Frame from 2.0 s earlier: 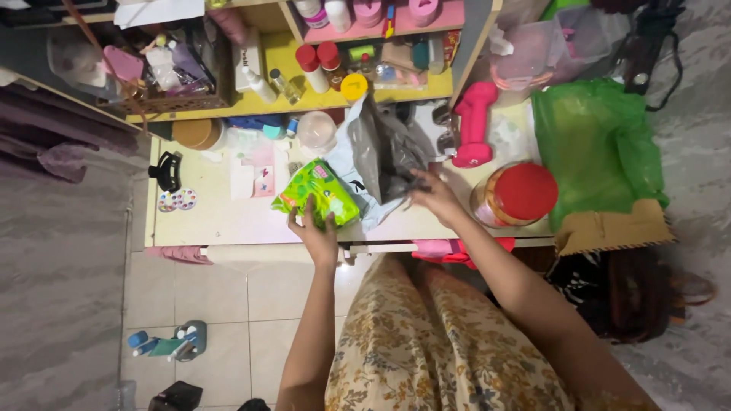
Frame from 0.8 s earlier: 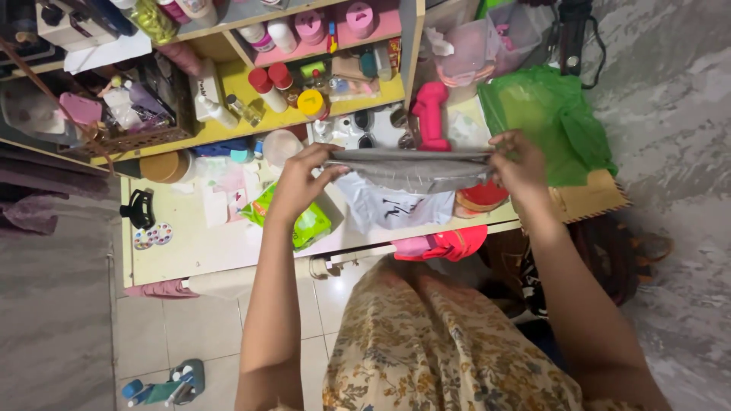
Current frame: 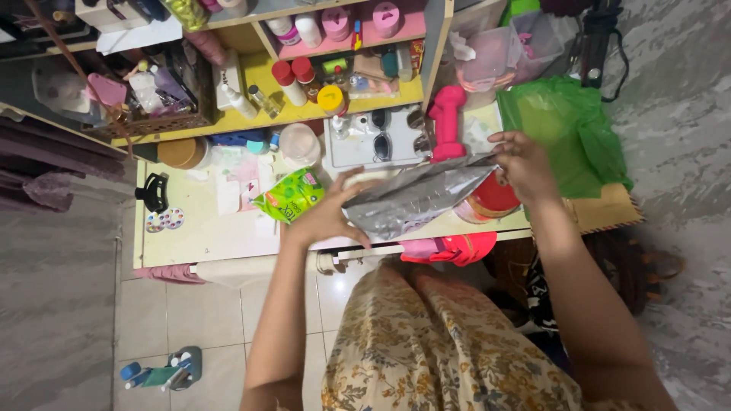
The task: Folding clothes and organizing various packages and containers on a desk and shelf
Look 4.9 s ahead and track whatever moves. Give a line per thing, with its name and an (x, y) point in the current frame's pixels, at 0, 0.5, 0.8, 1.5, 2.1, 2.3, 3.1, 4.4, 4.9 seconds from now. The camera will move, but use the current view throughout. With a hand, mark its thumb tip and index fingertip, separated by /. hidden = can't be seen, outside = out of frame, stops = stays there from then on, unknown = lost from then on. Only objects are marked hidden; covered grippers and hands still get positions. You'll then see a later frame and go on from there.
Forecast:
white plastic mailer bag: (417, 196) (402, 192) (386, 187) (389, 182) (395, 213) (394, 231) (393, 209) stops
left hand: (370, 255)/(378, 184) (333, 175)/(327, 196) (319, 170)/(329, 178) (337, 178)/(332, 182) (349, 254)/(345, 252) (341, 256)/(339, 264) (377, 233)/(374, 221) (390, 232)/(383, 195) (393, 229)/(386, 195)
right hand: (495, 163)/(494, 137) (495, 154)/(499, 127) (429, 183)/(438, 167) (449, 151)/(452, 148) (464, 229)/(459, 212) (458, 244)/(459, 226) (409, 258)/(400, 218) (386, 242)/(393, 203) (473, 162)/(470, 149)

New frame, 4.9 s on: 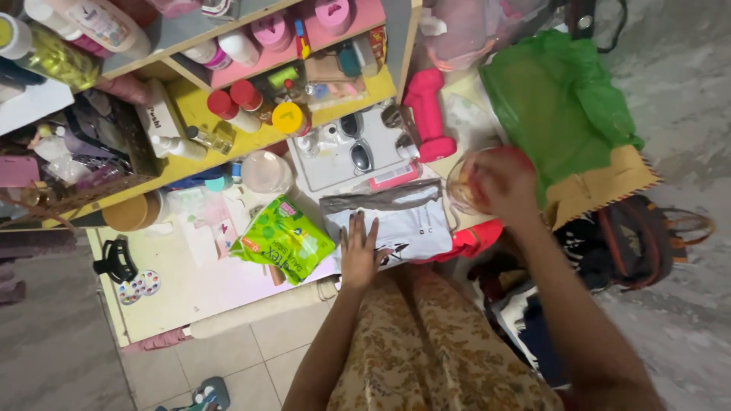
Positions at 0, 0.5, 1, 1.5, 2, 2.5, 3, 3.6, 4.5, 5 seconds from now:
white plastic mailer bag: (386, 225) (390, 230) (390, 230) (390, 230) (390, 230) (390, 230) (390, 230) (395, 236) (331, 266) (261, 347)
thin white tissue sheet: (464, 114) (459, 110) (465, 107) (425, 199) (386, 246) (288, 355) (307, 352) hidden hidden hidden
small white wipe: (428, 212) (428, 212) (428, 212) (428, 212) (428, 212) (428, 212) (428, 212) (428, 212) (428, 212) (411, 221)
left hand: (392, 250)/(377, 217) (387, 256)/(381, 240) (400, 238)/(392, 228) (402, 189)/(397, 179) (395, 237)/(385, 236) (282, 353)/(307, 352) (289, 361)/(271, 370) (368, 266)/(365, 270) (306, 283)/(299, 276) (246, 382)/(247, 367)
right hand: (469, 173)/(464, 160) (466, 148)/(446, 141) (465, 99)/(458, 96) (442, 198)/(418, 178) (403, 262)/(395, 266) (410, 295)/(389, 292) (429, 230)/(418, 215) (414, 280)/(389, 235) (426, 231)/(419, 211) (419, 220)/(418, 208)

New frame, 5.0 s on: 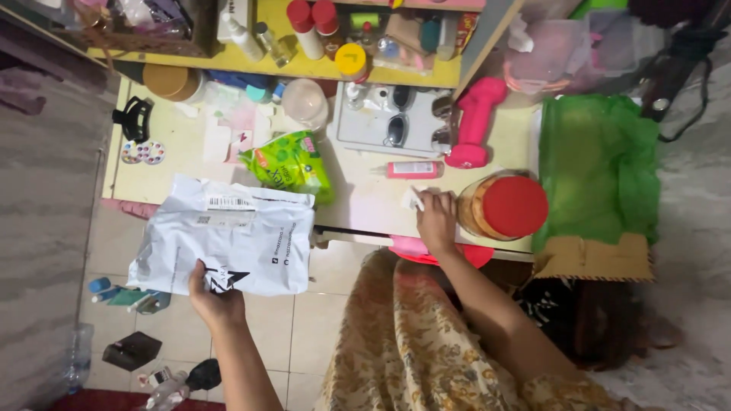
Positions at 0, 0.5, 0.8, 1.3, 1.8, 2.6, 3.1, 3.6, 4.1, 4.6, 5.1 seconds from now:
white plastic mailer bag: (226, 237) (206, 244) (211, 233) (251, 213) (281, 207) (256, 213) (398, 176) (655, 166) (642, 176) (628, 150) (626, 149)
small white wipe: (412, 200) (377, 218) (301, 293) hidden hidden hidden hidden hidden hidden hidden hidden
small pink spray bottle: (409, 170) (409, 170) (409, 170) (409, 170) (402, 199) (386, 178) (389, 170) (393, 162) stops
green plastic bag: (598, 168) (598, 168) (598, 168) (598, 168) (598, 168) (598, 168) (598, 168) (598, 168) (598, 168) (532, 166) (524, 168)
brown envelope with striped edge: (594, 258) (594, 258) (594, 258) (594, 258) (594, 258) (594, 258) (594, 258) (594, 258) (594, 258) (641, 249) (586, 244)
left hand: (198, 264)/(204, 253) (177, 267)/(187, 250) (177, 250)/(189, 232) (220, 223)/(231, 210) (251, 216)/(260, 208) (229, 230)/(230, 213) (356, 178)/(367, 176) (636, 136)/(589, 117) (606, 155)/(574, 113) (591, 119)/(548, 103) (578, 131)/(562, 118)
right hand: (418, 210)/(422, 197) (385, 220)/(377, 202) (300, 308)/(305, 270) (413, 235)/(412, 219) (407, 208)/(406, 184) (376, 190)/(395, 165) (495, 224)/(486, 198) (670, 222)/(711, 212) (654, 275)/(676, 275) (707, 249)/(712, 238) (584, 265)/(591, 260)

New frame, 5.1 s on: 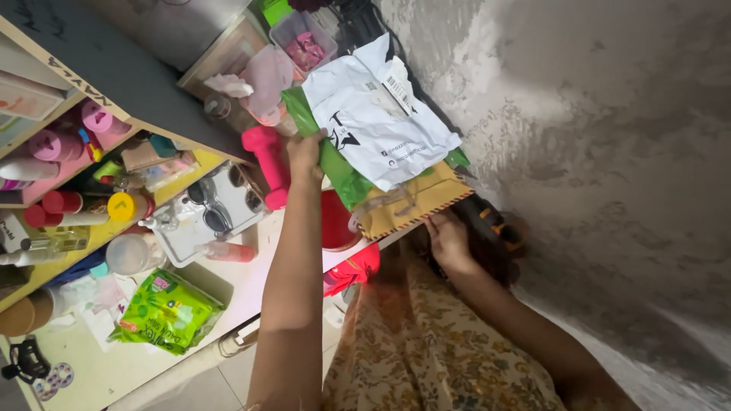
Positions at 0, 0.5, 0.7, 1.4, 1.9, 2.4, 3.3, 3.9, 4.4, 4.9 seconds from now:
white plastic mailer bag: (377, 114) (371, 117) (363, 120) (388, 135) (380, 141) (374, 149) (367, 150) stops
green plastic bag: (343, 169) (330, 171) (319, 171) (360, 187) (360, 186) (332, 136) stops
brown envelope with striped edge: (413, 203) (397, 205) (385, 210) (435, 213) (415, 228) stops
black hair straightener: (363, 21) (363, 21) (363, 21) (363, 21) (363, 21) (363, 21) outside (424, 96) (450, 116) (407, 131)
left hand: (330, 129)/(318, 125) (324, 126)/(310, 125) (317, 124)/(304, 122) (336, 160)/(328, 148) (338, 162)/(332, 152) (384, 169)/(367, 113) (382, 186)/(366, 124) (353, 132)/(323, 89) (387, 82)/(393, 84) (362, 122)/(358, 108)
right hand: (439, 211)/(445, 201) (426, 196)/(433, 183) (433, 198)/(439, 189) (484, 216)/(453, 217) (427, 184)/(430, 165) (393, 146)/(386, 128) (347, 30)/outside (429, 158)/(448, 104) (454, 183)/(475, 143) (422, 173)/(422, 140)

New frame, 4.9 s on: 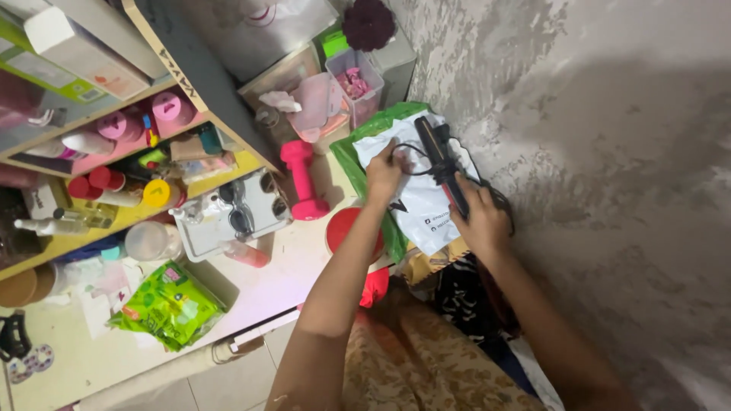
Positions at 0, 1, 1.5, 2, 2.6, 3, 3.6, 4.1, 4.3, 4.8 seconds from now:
bright green printed packet: (171, 305) (169, 307) (143, 302) (269, 208) (444, 176) (457, 178) (436, 184) (453, 176) stops
black hair straightener: (442, 167) (433, 120) stops
translucent plastic lid: (316, 105) (316, 105) (316, 105) (316, 105) (316, 105) (316, 105) (316, 105) (311, 107) (314, 101) (357, 78)
left hand: (398, 153)/(396, 141) (182, 322)/(146, 345) (146, 331)/(134, 322) (225, 256)/(230, 242) (397, 182)/(376, 148) (447, 208)/(428, 166) (374, 205)/(348, 169) (300, 197)/(282, 173) (290, 185)/(276, 164) (321, 158)/(314, 132)
right hand: (450, 207)/(456, 176) (392, 214)/(381, 193) (340, 250)/(343, 253) (370, 239)/(375, 181) (443, 209)/(465, 195) (472, 200)/(504, 166) (432, 184)/(422, 170) (322, 124)/(328, 128) (322, 109)/(327, 117) (378, 86)/(379, 97)

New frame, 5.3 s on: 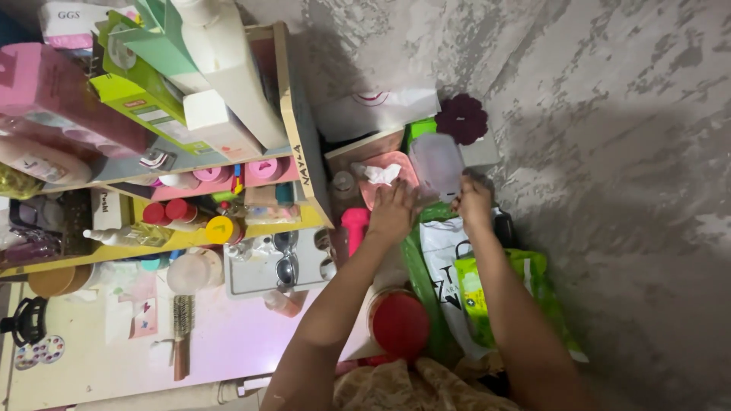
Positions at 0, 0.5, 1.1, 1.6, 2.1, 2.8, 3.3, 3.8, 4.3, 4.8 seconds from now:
translucent plastic lid: (436, 163) (435, 166) (429, 168) (428, 174) (428, 174) (428, 174) (429, 165) (439, 172) (442, 173) (447, 188)
clear plastic container with pink items: (440, 170) (440, 170) (440, 170) (440, 170) (440, 170) (440, 170) (440, 170) (440, 179) (442, 181) (447, 196)
crumpled white tissue: (382, 174) (384, 176) (294, 285) outside outside outside hidden hidden hidden hidden
left hand: (420, 208)/(418, 188) (389, 198)/(398, 178) (302, 281)/(300, 269) outside outside (222, 347)/(205, 340) (395, 249)/(388, 227) (423, 204)/(406, 182) (423, 183)/(412, 160) (434, 189)/(427, 169)
right hand: (464, 176)/(457, 185) (454, 175)/(450, 187) (452, 182)/(471, 173) (309, 272)/(303, 262) (276, 334)/(269, 329) (431, 248)/(426, 239) (444, 166)/(449, 170) (459, 172)/(465, 185) (461, 172)/(470, 170) (467, 186)/(474, 185)

